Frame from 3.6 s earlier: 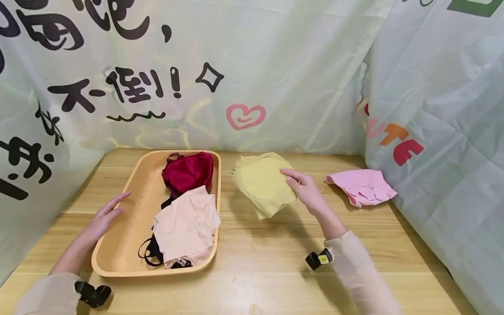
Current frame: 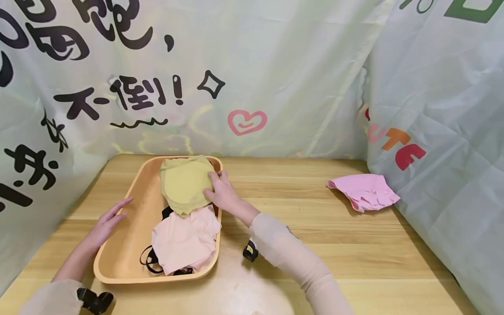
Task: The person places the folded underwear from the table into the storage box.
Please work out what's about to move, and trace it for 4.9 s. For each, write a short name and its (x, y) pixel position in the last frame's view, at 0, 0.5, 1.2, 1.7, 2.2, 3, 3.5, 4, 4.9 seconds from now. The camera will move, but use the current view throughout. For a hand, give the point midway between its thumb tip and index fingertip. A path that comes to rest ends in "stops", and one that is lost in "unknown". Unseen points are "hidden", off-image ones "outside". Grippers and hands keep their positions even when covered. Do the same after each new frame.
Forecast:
folded bright pink underwear: (365, 192) (365, 192) (365, 192) (365, 192) (365, 192) (365, 192) (365, 192) (365, 190) (355, 195)
right hand: (209, 180) (231, 178) (272, 173) (295, 171) (312, 172) (350, 177) (382, 180) (381, 197) (372, 202)

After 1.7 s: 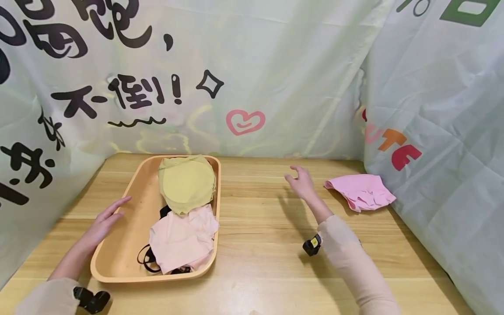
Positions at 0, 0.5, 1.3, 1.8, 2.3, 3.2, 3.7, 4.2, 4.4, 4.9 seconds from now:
folded bright pink underwear: (362, 191) (362, 191) (362, 191) (362, 191) (361, 190) (352, 194) (332, 198) (292, 189) (267, 189) (195, 220)
right hand: (293, 171) (310, 172) (347, 177) (378, 180) (377, 197) (369, 202) (351, 194) (315, 180) (292, 181) (219, 204)

